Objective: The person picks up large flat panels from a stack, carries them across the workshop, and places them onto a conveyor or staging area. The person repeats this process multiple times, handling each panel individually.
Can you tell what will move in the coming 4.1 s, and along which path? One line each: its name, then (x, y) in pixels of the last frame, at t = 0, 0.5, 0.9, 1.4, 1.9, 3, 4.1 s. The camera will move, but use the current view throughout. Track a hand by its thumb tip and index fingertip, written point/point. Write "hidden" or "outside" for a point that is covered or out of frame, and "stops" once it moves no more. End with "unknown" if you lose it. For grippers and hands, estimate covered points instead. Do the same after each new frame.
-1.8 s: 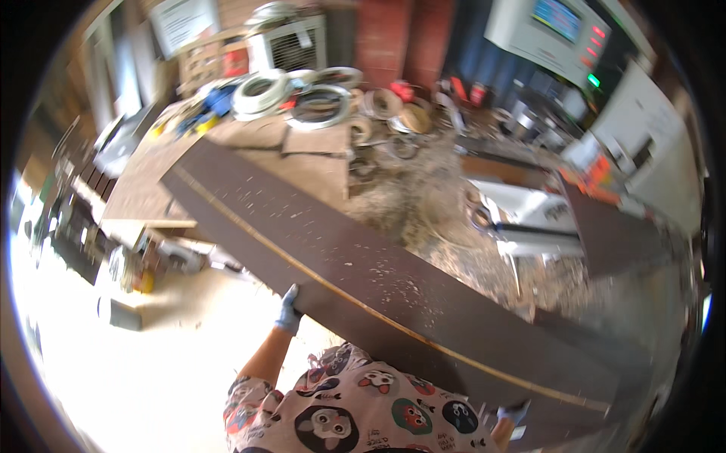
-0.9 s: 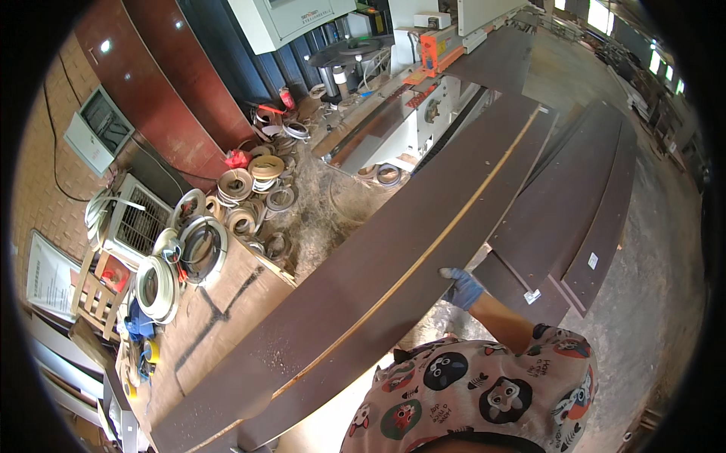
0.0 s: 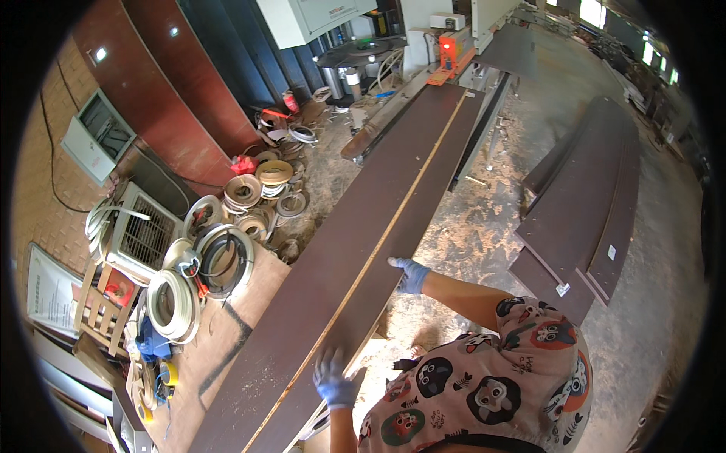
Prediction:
long brown panel with a groove: (357, 249) (381, 198) (393, 163) (405, 144) (422, 126) (441, 134) (434, 160)
left hand: (360, 370)/(339, 355) (374, 324)/(366, 295) (375, 301)/(370, 268) (373, 283)/(368, 251) (370, 284)/(367, 252) (425, 234)/(419, 207) (579, 283)/(578, 261)
right hand: (388, 260)/(385, 261) (427, 187)/(448, 171) (424, 170)/(445, 158) (423, 161)/(441, 149) (425, 161)/(442, 149) (492, 226)/(499, 212) (591, 292)/(596, 294)

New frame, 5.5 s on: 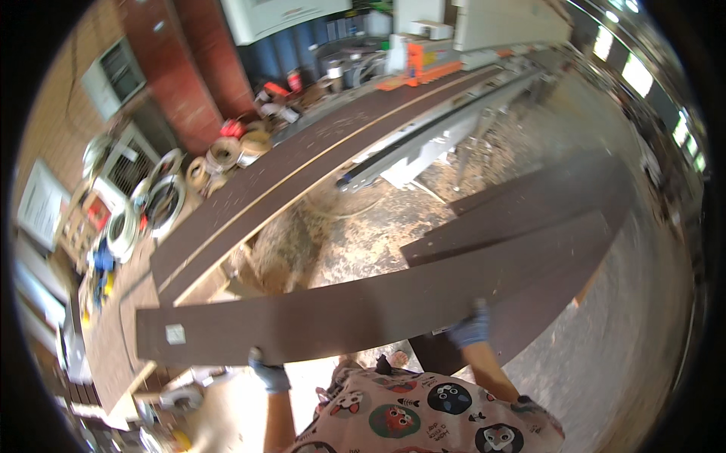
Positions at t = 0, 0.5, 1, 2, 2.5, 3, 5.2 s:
narrow brown panel with a white label: (380, 308) (315, 319) (254, 279) (199, 255) (201, 229) (221, 254) hidden
left hand: (255, 348)/(260, 332) (228, 345)/(232, 335) (186, 325)/(195, 314) (191, 296)/(204, 294) (185, 296)/(195, 297) (260, 300)/(272, 306) (652, 208)/(648, 210)
right hand: (481, 300)/(468, 293) (483, 291)/(468, 281) (390, 265)/(388, 259) (311, 255)/(308, 256) (310, 233)/(309, 237) (315, 250)/(315, 257) (669, 225)/(669, 226)

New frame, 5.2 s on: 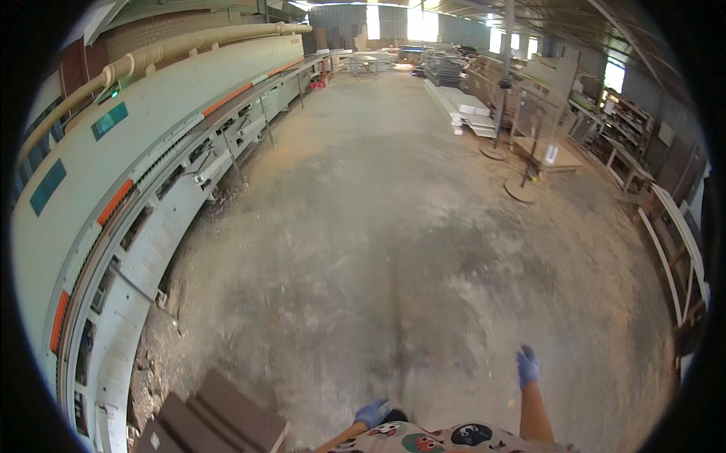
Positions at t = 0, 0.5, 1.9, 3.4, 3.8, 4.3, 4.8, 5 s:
wide dark brown panel: hidden (279, 79) (279, 79) (279, 79) (334, 54) stops
left hand: (394, 406)/(391, 399) (405, 131)/(404, 134) (357, 65)/(356, 66) (339, 60)/(339, 60) (339, 59)/(339, 59) (340, 59)/(340, 61) (364, 61)/(366, 60) (368, 63)/(369, 64)
right hand: (514, 364)/(515, 357) (454, 154)/(455, 156) (378, 56)/(379, 56) (368, 55)/(368, 56) (367, 57)/(367, 58) (348, 56)/(347, 56) (337, 58)/(336, 58) (337, 58)/(336, 58)

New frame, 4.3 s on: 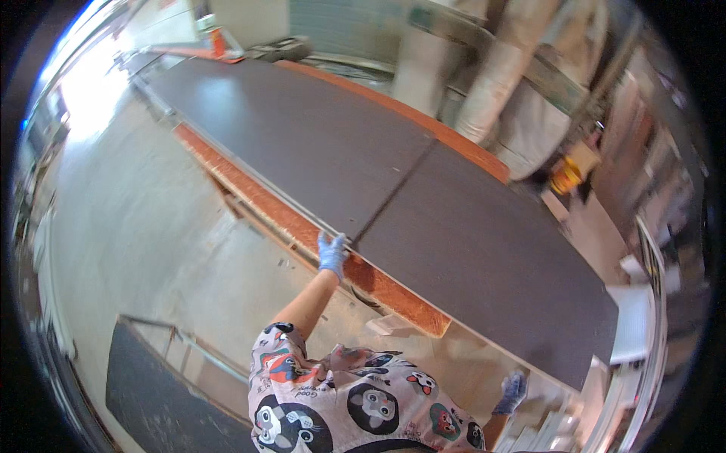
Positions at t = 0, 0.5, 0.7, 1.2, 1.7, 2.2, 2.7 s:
wide dark brown panel: (289, 130) (326, 147) (326, 147) (345, 163) (377, 165) (381, 194) (461, 282)
left hand: (342, 234)/(326, 229) (308, 449)/outside outside (359, 371)/(357, 363) (424, 289)/(406, 286) (410, 317)/(404, 315) (499, 380)/(489, 382)
right hand: (519, 375)/(520, 371) (467, 251)/(469, 236) (450, 243)/(453, 226) (492, 220)/(502, 207) (515, 197)/(524, 190) (526, 225)/(531, 218) (575, 313)/(583, 304)

